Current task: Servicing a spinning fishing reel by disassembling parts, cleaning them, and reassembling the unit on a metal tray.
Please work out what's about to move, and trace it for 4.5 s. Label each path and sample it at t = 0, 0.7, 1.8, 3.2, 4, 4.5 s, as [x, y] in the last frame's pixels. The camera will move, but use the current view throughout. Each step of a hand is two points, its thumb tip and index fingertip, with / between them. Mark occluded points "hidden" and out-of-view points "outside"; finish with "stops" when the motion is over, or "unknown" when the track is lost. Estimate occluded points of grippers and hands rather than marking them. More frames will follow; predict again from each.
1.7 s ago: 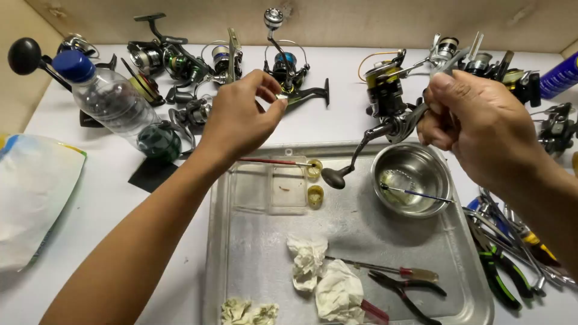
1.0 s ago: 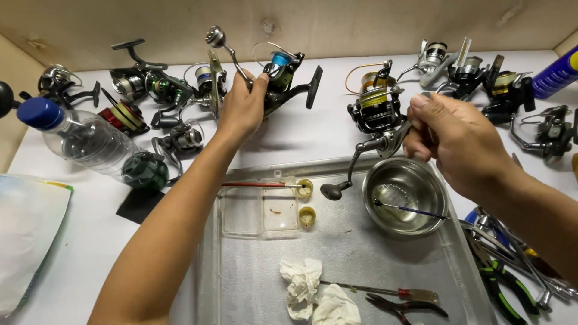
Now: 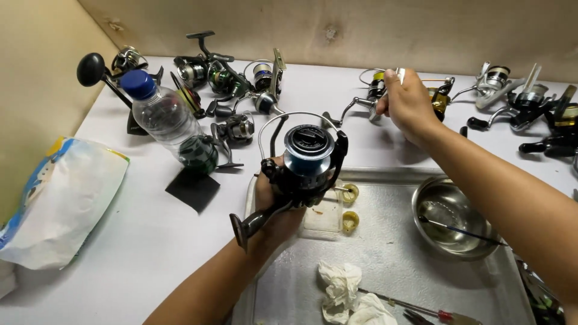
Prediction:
black spinning reel with blue line: [300, 173] [313, 188] [390, 253] [387, 240] [386, 246] [400, 232]
left hand: [285, 157]/[312, 155] [307, 180]/[339, 180] [392, 288]/[400, 283] [360, 231]/[405, 263] [365, 233]/[398, 248] [359, 235]/[357, 224]
right hand: [390, 72]/[383, 87] [392, 92]/[412, 77] [424, 287]/[446, 229] [420, 265]/[438, 216] [421, 269]/[437, 207] [481, 309]/[406, 275]

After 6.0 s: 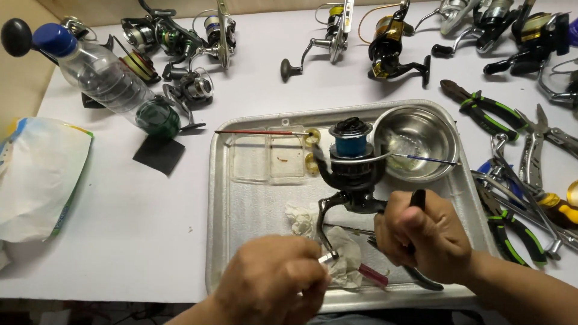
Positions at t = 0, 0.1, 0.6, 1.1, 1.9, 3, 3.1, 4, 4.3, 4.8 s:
black spinning reel with blue line: [352, 172] [345, 173] [351, 168] [355, 171] [353, 165] [240, 148] [230, 151] [120, 162] [124, 154] [265, 168]
crumpled white tissue: [303, 219] [303, 219] [303, 219] [303, 219] [303, 219] [303, 219] [303, 219] [279, 228] [192, 244] [183, 232]
larger crumpled white tissue: [344, 257] [344, 257] [344, 257] [344, 257] [344, 257] [344, 257] [329, 260] [297, 247] [297, 254] [296, 271]
left hand: [325, 273]/[315, 274] [301, 231]/[287, 226] [309, 284]/[308, 290] [324, 309]/[313, 278] [313, 268]/[307, 253] [261, 184]/[265, 159] [250, 187]/[251, 160] [156, 195]/[131, 161] [154, 192]/[127, 172] [257, 198]/[256, 172]
right hand: [413, 213]/[407, 240] [395, 225]/[398, 250] [407, 214]/[406, 245] [421, 211]/[416, 242] [426, 215]/[419, 242] [340, 267]/[344, 249] [350, 293]/[333, 270] [319, 232]/[286, 236] [232, 256]/[185, 252] [297, 306]/[303, 287]

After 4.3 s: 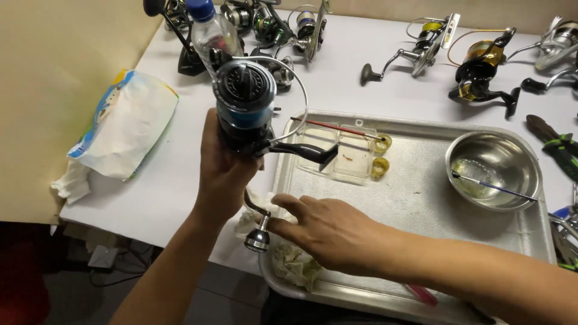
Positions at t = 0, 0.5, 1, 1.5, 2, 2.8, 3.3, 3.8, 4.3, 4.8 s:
black spinning reel with blue line: [246, 116] [356, 158] [405, 185] [403, 194] [397, 198] [391, 199] [387, 205] [384, 209] [380, 212] [380, 203]
crumpled white tissue: [262, 213] [249, 201] stops
larger crumpled white tissue: [365, 247] [375, 260] stops
left hand: [259, 155]/[244, 131] [342, 184]/[346, 160] [378, 207]/[374, 186] [387, 222]/[382, 182] [400, 239]/[396, 171] [390, 234]/[391, 180] [384, 233]/[389, 190] [385, 237]/[387, 194] [381, 221]/[383, 203] [374, 189]/[374, 203]
right hand: [301, 233]/[258, 219] [373, 291]/[381, 275] [459, 192]/[464, 176] [457, 200]/[462, 190] [458, 196]/[441, 185] [444, 192]/[440, 182] [445, 210]/[435, 202] [430, 202]/[434, 225] [432, 221]/[426, 208] [431, 198]/[430, 195]

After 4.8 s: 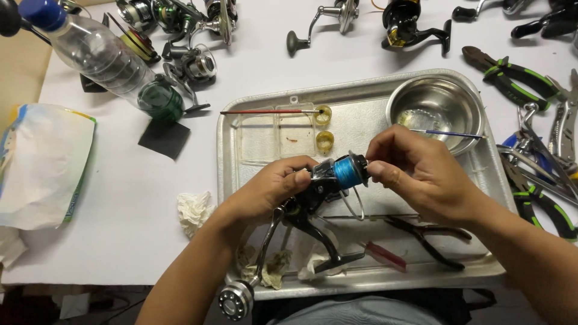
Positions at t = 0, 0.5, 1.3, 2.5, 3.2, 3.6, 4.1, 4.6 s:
left hand: [306, 174]/[321, 184] [310, 183]/[324, 186] [314, 185]/[325, 184] [308, 180]/[318, 187] [314, 183]/[323, 187] stops
right hand: [369, 168]/[371, 163] [375, 177]/[371, 176] [372, 181]/[367, 169] [381, 167]/[375, 156] [379, 183]/[375, 166] [367, 168]/[369, 171] [373, 180]/[367, 167] [368, 170]/[371, 169]

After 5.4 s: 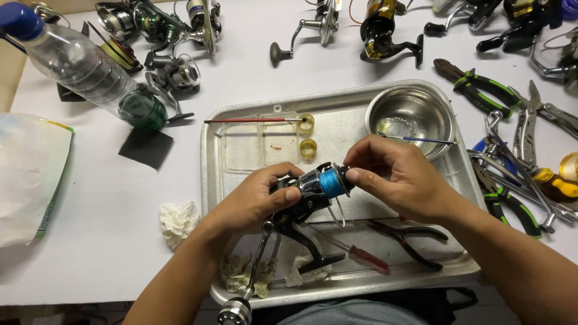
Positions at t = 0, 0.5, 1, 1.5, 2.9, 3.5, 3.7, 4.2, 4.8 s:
right hand: [349, 172]/[342, 165] [353, 185]/[351, 170] [350, 182]/[367, 188] [356, 177]/[359, 192] [349, 171]/[347, 171] [359, 173]/[353, 181] [352, 171]/[343, 166] [352, 189]/[347, 169] [349, 172]/[345, 170]

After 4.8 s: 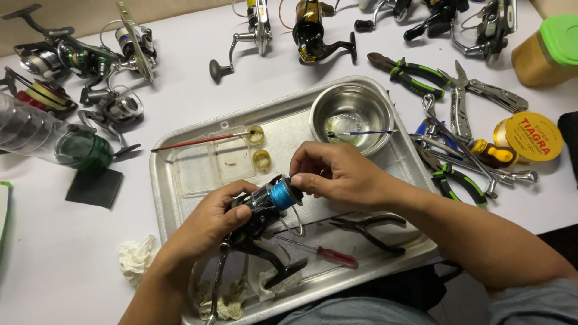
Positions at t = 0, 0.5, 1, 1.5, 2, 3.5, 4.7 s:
right hand: [294, 178]/[292, 175] [300, 191]/[292, 174] [306, 185]/[296, 178] [297, 173]/[301, 180] [303, 185]/[299, 184] [295, 182]/[301, 182] [302, 189]/[291, 173]

